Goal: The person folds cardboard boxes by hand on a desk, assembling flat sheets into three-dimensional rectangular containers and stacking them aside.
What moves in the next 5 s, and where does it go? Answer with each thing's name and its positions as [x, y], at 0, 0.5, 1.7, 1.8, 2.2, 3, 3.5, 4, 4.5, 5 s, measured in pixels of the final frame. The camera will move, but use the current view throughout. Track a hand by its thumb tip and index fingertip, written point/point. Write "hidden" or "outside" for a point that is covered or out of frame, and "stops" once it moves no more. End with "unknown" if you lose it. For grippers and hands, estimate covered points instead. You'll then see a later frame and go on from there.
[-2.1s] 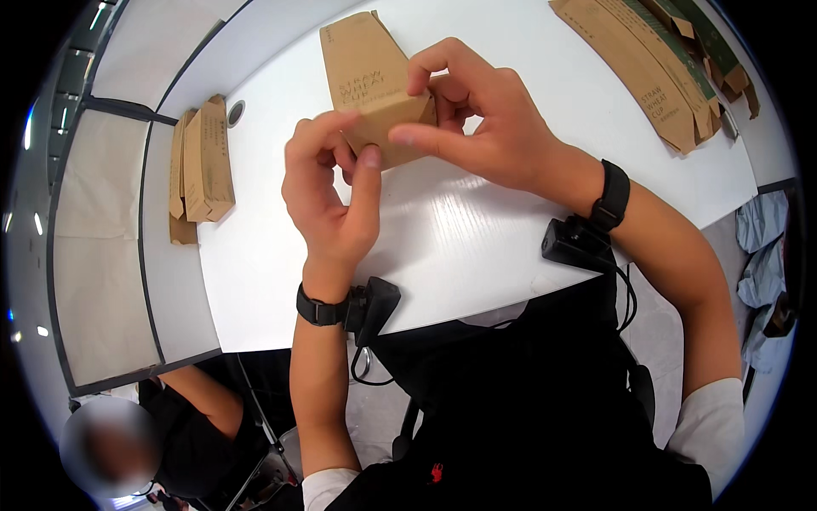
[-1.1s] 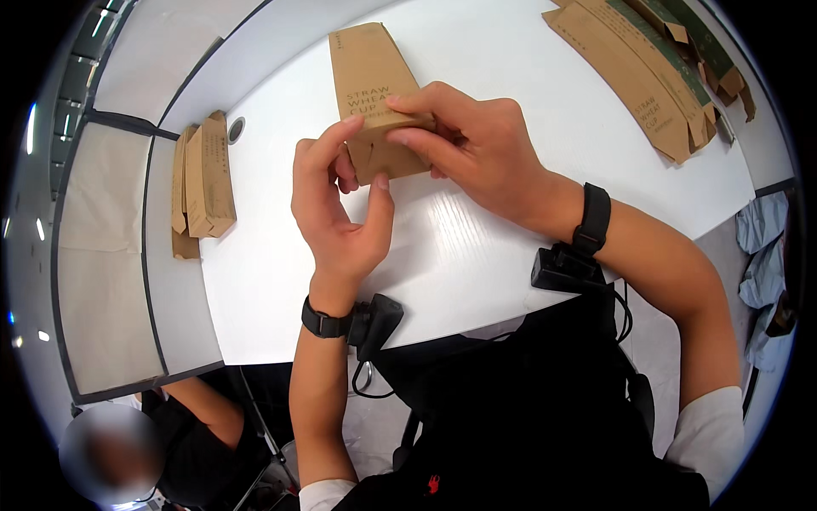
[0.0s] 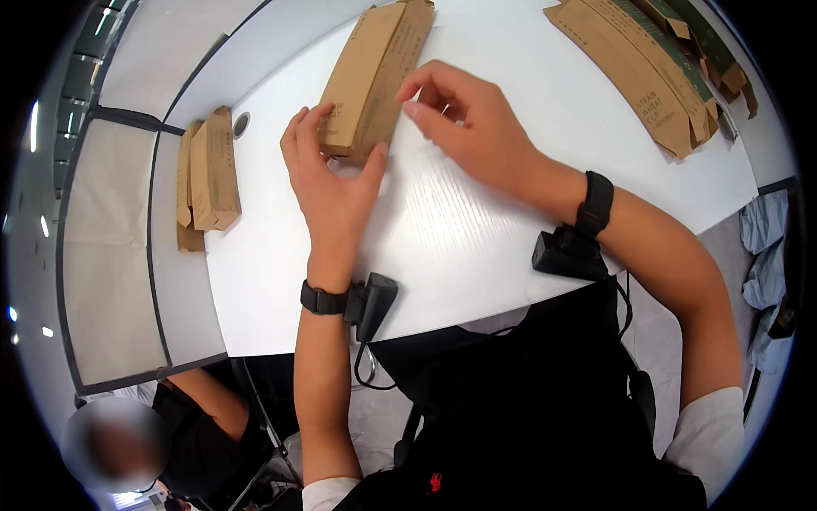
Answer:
brown cardboard box: [377, 77] [240, 112] hidden hidden hidden hidden hidden hidden hidden hidden
brown cardboard box: [216, 170] [216, 170] [216, 170] [216, 170] [214, 161] [137, 383] hidden hidden hidden hidden
brown and green cardboard box: [628, 74] [628, 74] [628, 74] [628, 74] [628, 74] [628, 74] [628, 74] [628, 74] [628, 74] [528, 73]
left hand: [381, 150]/[329, 103] [241, 232]/[166, 211] [158, 375]/[146, 377] [158, 354]/[143, 348] [231, 190]/[194, 181] [134, 371]/[128, 369] [160, 355]/[164, 344] [154, 353]/[158, 338] [204, 353]/[185, 335] [326, 270]/[310, 235]
right hand: [410, 112]/[403, 105] [426, 90]/[428, 91] [423, 136]/[425, 135] [421, 137]/[421, 136] [410, 147]/[408, 143] [435, 138]/[436, 136] [426, 145]/[426, 144] [427, 143]/[431, 144] [458, 61]/[462, 36] [476, 3]/outside

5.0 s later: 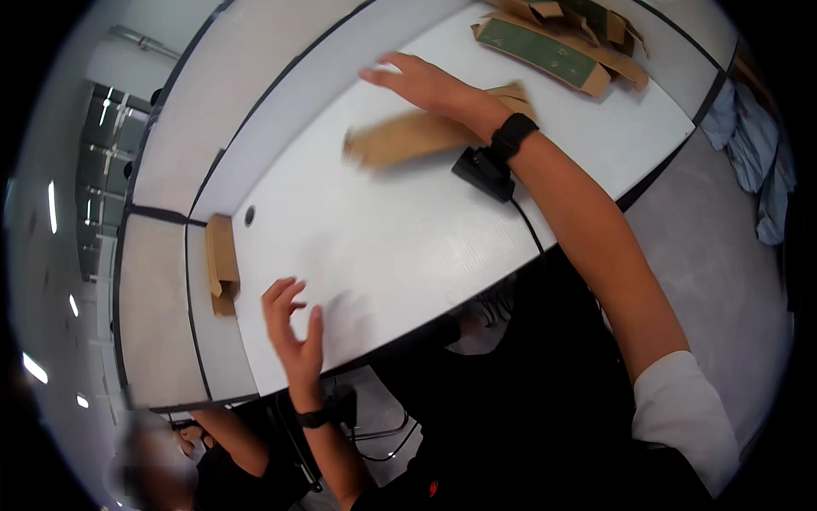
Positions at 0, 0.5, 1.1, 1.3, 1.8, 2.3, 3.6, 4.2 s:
brown and green cardboard box: [428, 132] [297, 204] [350, 130] [343, 139] [333, 141] [337, 138] [350, 105] [325, 148]
left hand: [316, 306]/[302, 282] [311, 250]/[290, 238] [385, 177]/[385, 158] [399, 180]/[388, 153] [353, 186]/[322, 146] [347, 189]/[326, 139] [359, 178]/[308, 141] [374, 182]/[322, 144]
right hand: [382, 89]/[400, 61] [370, 186]/[365, 173] [349, 137]/[370, 117] [356, 178]/[373, 124] [370, 173]/[372, 143] [380, 125]/[362, 142] [380, 158]/[365, 97] [377, 164]/[349, 102]

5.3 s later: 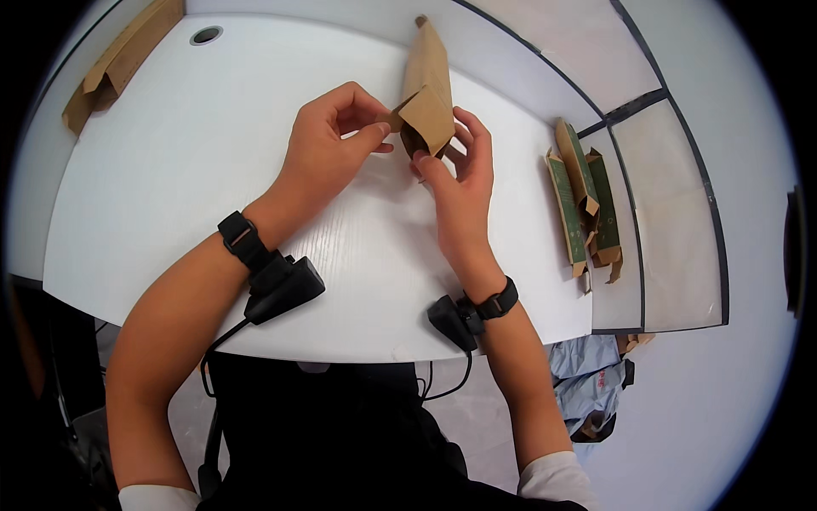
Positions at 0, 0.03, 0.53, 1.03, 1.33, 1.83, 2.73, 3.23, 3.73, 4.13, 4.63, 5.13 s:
brown and green cardboard box: [428, 89] [426, 88] [413, 92] [421, 97] [414, 103] [404, 98] [414, 98] [421, 92] [424, 93] [422, 94] [411, 93] [426, 94]
left hand: [382, 123]/[383, 122] [381, 122]/[382, 122] [376, 121]/[395, 99] [392, 131]/[402, 113] [398, 128]/[400, 117] [403, 135]/[402, 125] [387, 137]/[395, 112] [368, 120]/[386, 99] [374, 116]/[401, 105] [371, 122]/[393, 104] [382, 138]/[384, 97] [381, 128]/[390, 99]
right hand: [423, 153]/[448, 111] [426, 152]/[448, 112] [450, 146]/[454, 123] [447, 143]/[446, 126] [438, 146]/[437, 137] [435, 145]/[436, 134] [402, 158]/[431, 121] [454, 156]/[455, 143] [452, 147]/[440, 118] [442, 152]/[447, 103] [428, 154]/[435, 94] [422, 155]/[447, 92]

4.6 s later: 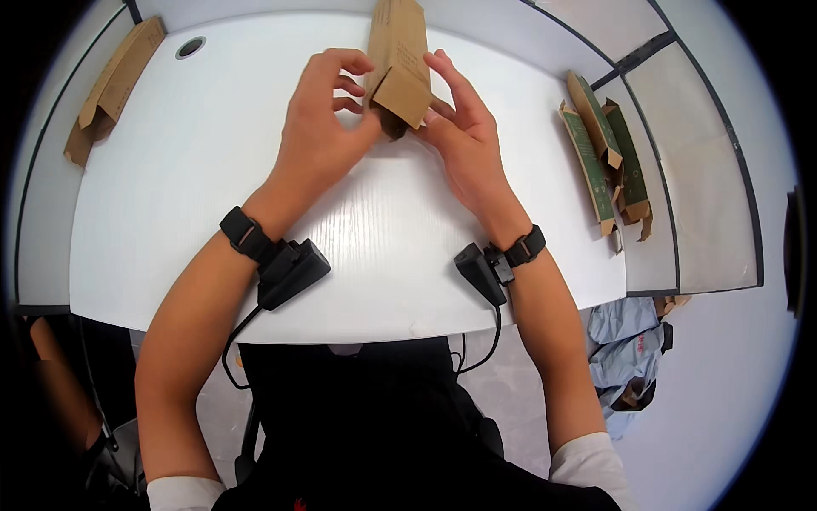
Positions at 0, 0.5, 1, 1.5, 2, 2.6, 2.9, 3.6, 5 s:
brown and green cardboard box: [400, 61] [414, 60] [419, 65] [410, 65] [412, 67] [418, 59] [413, 55] [404, 57] [393, 65]
left hand: [378, 110]/[372, 70] [372, 100]/[376, 70] [387, 114]/[398, 84] [393, 113]/[398, 102] [382, 135]/[392, 99] [386, 129]/[382, 116] [390, 119]/[379, 116] [378, 117]/[369, 119] [368, 118]/[355, 64]
right hand: [429, 120]/[426, 59] [420, 122]/[438, 55] [434, 103]/[446, 63] [424, 112]/[437, 67] [434, 131]/[427, 63] [425, 121]/[430, 58] [414, 121]/[422, 62] [401, 125]/[406, 71] [400, 133]/[394, 79]

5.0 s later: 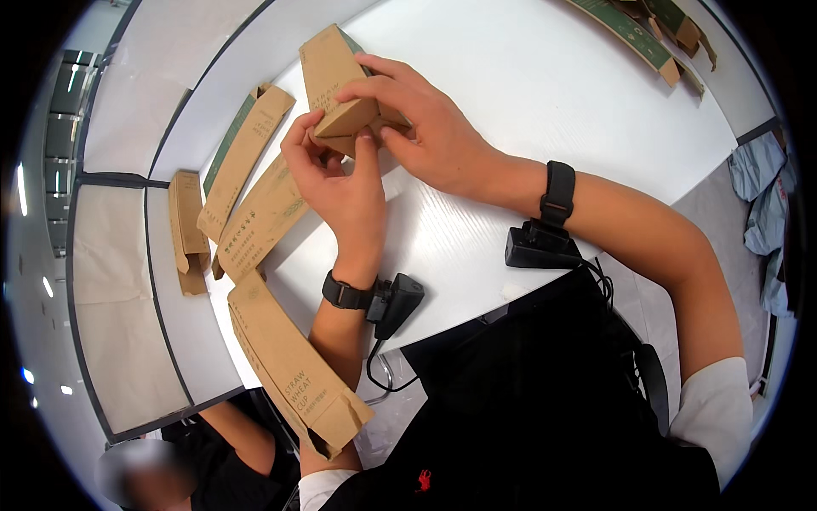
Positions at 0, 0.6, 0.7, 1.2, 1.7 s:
brown and green cardboard box: [341, 87] [333, 99] [327, 93] [347, 63] [350, 54]
left hand: [366, 135]/[317, 110] [390, 132]/[288, 91] [383, 130]/[278, 99] [396, 103]/[315, 76] [396, 97]/[325, 72]
right hand: [396, 129]/[345, 101] [400, 129]/[345, 64] [395, 131]/[336, 65] [398, 114]/[342, 61] [353, 399]/[303, 325]

